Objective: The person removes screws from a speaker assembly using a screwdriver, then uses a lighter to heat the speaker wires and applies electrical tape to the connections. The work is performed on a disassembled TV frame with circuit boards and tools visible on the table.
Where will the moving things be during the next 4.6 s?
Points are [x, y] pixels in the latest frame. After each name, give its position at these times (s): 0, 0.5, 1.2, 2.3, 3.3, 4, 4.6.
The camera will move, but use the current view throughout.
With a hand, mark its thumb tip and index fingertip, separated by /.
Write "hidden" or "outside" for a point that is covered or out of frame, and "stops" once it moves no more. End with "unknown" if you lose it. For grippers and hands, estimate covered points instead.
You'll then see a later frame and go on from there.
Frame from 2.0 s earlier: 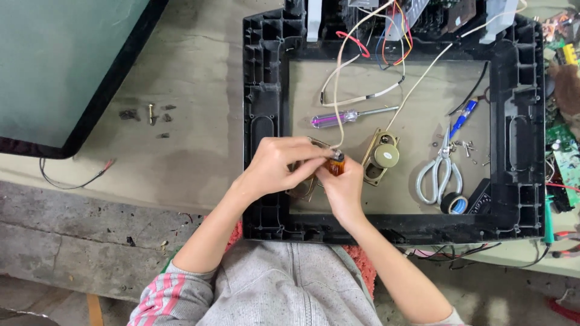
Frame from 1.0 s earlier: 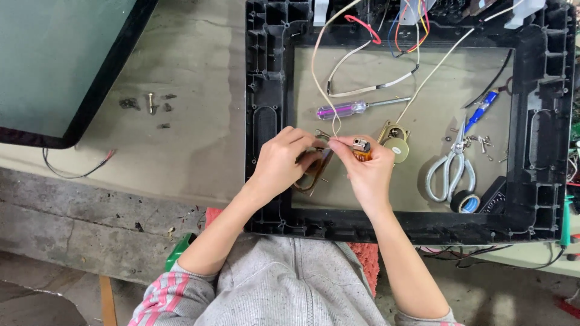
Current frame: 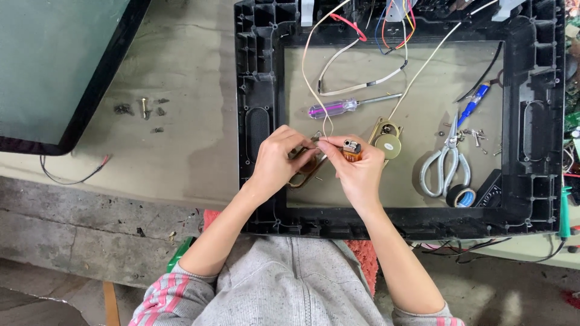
orange lighter: [353, 151] [368, 151] [404, 140] stops
roll of black electrical tape: [461, 197] [461, 197] hidden [402, 189] [334, 186] [329, 187] [327, 189]
small speaker with copper-colored center: [308, 163] [311, 162] [307, 162] [302, 151] stops
white speaker wire: [304, 62] [304, 64] [295, 75] stops
left hand: [313, 150]/[312, 148] [312, 150]/[310, 146] [300, 146]/[304, 150] [312, 177]/[325, 161] [313, 202]/[318, 165] [319, 217]/[316, 165] [316, 207]/[317, 169]
right hand: [320, 143]/[326, 140] [348, 148]/[350, 134] [447, 169]/[471, 165] [405, 202]/[435, 184] [330, 201]/[322, 201] [328, 204]/[316, 199] [328, 213]/[308, 197]

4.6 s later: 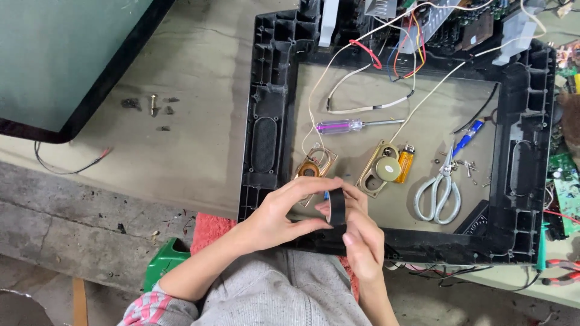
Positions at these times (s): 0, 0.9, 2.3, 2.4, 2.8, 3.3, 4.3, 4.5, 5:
roll of black electrical tape: [335, 206] [346, 210] [333, 209] [328, 206] [326, 210] [322, 214] [321, 213] [320, 210] [325, 213]
left hand: [328, 224]/[333, 187] [331, 219]/[344, 203] [321, 202]/[329, 188] [318, 199]/[325, 187] [321, 202]/[324, 195] [315, 201]/[322, 189] [321, 204]/[328, 194] [325, 205]/[331, 193] [324, 209]/[323, 206]
right hand: [342, 231]/[320, 214] [352, 226]/[333, 224] [334, 226]/[330, 214] [334, 225]/[328, 215] [331, 229]/[326, 218] [326, 234]/[324, 227] [320, 234]/[323, 223] [320, 231]/[324, 215] [323, 231]/[322, 222]

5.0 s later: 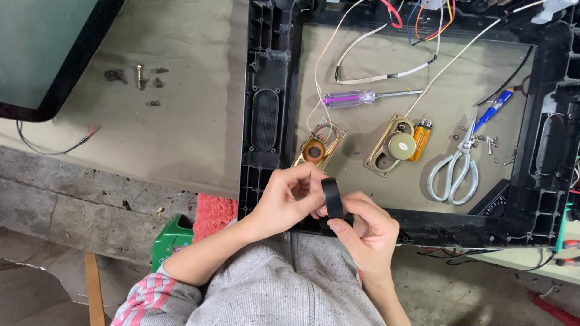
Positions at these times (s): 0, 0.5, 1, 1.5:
left hand: [330, 193]/[330, 191] [332, 192]/[328, 194] [331, 195]/[329, 193] [333, 195]/[342, 187]

